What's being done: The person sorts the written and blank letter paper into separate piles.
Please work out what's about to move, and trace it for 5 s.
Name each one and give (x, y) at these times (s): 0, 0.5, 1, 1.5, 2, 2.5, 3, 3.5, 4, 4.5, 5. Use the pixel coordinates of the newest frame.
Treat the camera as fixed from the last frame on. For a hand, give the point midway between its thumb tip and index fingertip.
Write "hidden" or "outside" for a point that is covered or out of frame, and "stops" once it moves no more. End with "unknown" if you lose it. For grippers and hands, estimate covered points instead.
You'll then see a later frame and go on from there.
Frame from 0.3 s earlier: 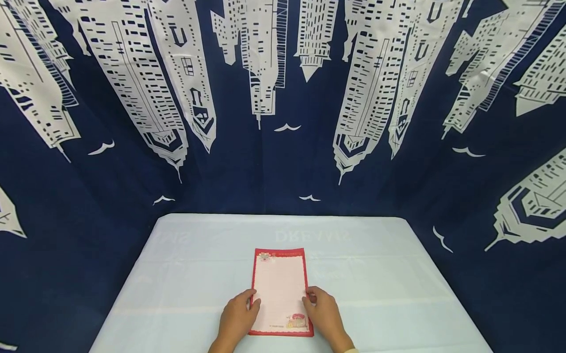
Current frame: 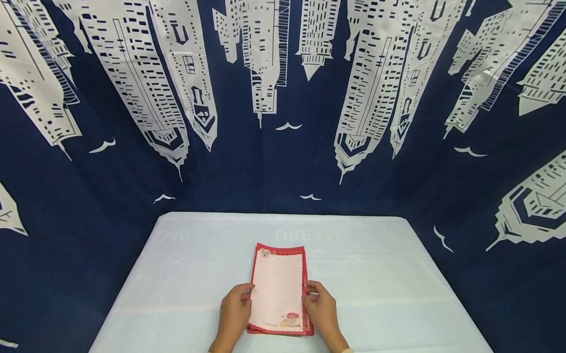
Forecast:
red-bordered blank letter paper: (278, 289) (244, 278) (215, 286) stops
red-bordered written letter paper: hidden (280, 291) (280, 291) (280, 291) (280, 291) (280, 291) (280, 291) (280, 291) (289, 289) (320, 286) (341, 287)
left hand: (257, 294) (220, 286) (190, 294) (188, 295) (218, 289) (258, 290) (266, 294) (261, 297) (267, 289) (299, 285) (320, 289)
right hand: (310, 290) (278, 278) (250, 286) (249, 286) (286, 280) (310, 289) (309, 293) (312, 293) (320, 291) (353, 291) (377, 291)

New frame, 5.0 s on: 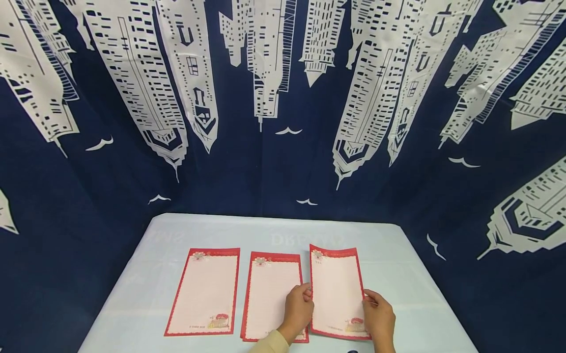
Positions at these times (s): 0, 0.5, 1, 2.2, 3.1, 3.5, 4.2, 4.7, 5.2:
red-bordered blank letter paper: (275, 296) (275, 296) (275, 296) (279, 294) (273, 297) (260, 294) (210, 289) (205, 290) (205, 292)
left hand: (316, 294) (320, 302) (318, 295) (258, 289) (250, 290) (238, 290) (188, 286) (181, 287) (183, 288)
right hand: (373, 296) (376, 304) (367, 296) (305, 295) (307, 291) (292, 288) (245, 285) (237, 288) (247, 289)

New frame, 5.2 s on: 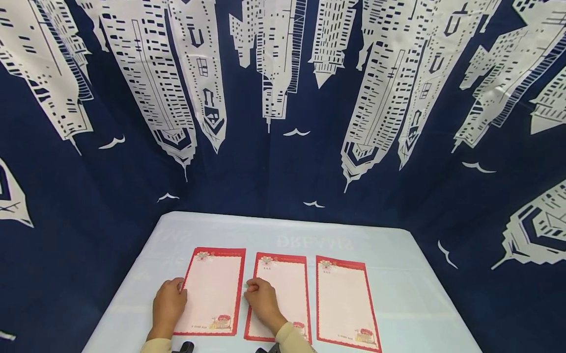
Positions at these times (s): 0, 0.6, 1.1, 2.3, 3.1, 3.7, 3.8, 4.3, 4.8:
red-bordered written letter paper: (279, 297) (279, 297) (279, 297) (291, 297) (335, 297) (346, 300) stops
left hand: (190, 286) (234, 286) (266, 293) (268, 292) (316, 290) (326, 297) (325, 299) (323, 289) (286, 283)
right hand: (252, 289) (294, 289) (317, 297) (322, 295) (368, 297) (380, 303) (380, 303) (382, 301) (353, 294)

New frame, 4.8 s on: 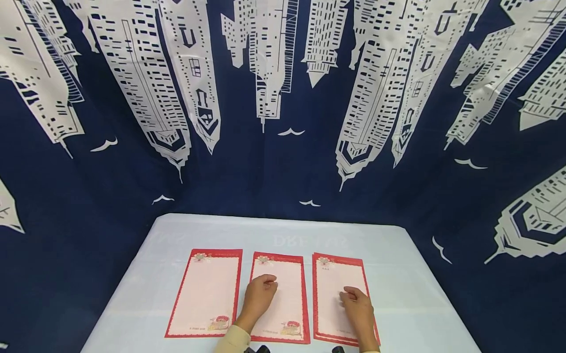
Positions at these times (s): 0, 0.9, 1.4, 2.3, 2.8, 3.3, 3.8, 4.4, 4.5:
red-bordered blank letter paper: (275, 296) (276, 297) (277, 297) (263, 295) (234, 289) (210, 289) (208, 291) stops
left hand: (283, 283) (258, 288) (260, 291) (241, 289) (211, 285) (186, 286) (183, 289) (190, 286) (197, 285)
right hand: (349, 291) (308, 296) (309, 295) (297, 288) (268, 281) (246, 281) (243, 286) (255, 285) (263, 284)

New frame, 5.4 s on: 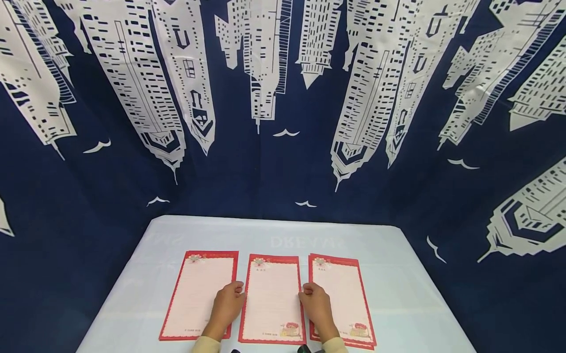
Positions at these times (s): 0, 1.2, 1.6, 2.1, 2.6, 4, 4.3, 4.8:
red-bordered written letter paper: (273, 299) (280, 295) (304, 291) (330, 293) (335, 298) stops
left hand: (251, 289) (258, 286) (283, 284) (310, 283) (315, 289) (251, 281) (257, 284) (256, 285)
right hand: (306, 290) (313, 286) (336, 285) (364, 289) (368, 292) (311, 288) (307, 288) (306, 287)

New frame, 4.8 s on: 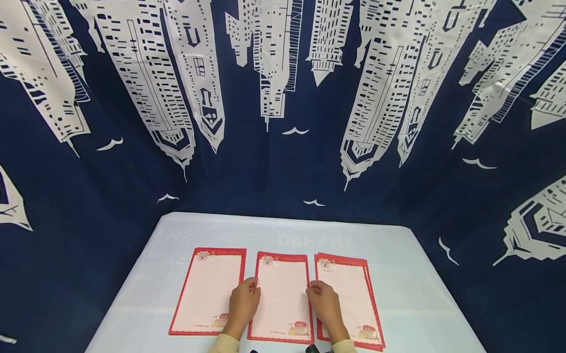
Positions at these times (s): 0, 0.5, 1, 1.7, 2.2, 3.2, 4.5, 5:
red-bordered blank letter paper: (282, 296) (278, 295) (258, 292) (223, 287) (219, 288) stops
left hand: (264, 284) (256, 282) (235, 281) (201, 276) (194, 279) (241, 281) (264, 288) (266, 288)
right hand: (314, 287) (311, 284) (291, 280) (258, 280) (255, 280) (294, 282) (313, 288) (317, 288)

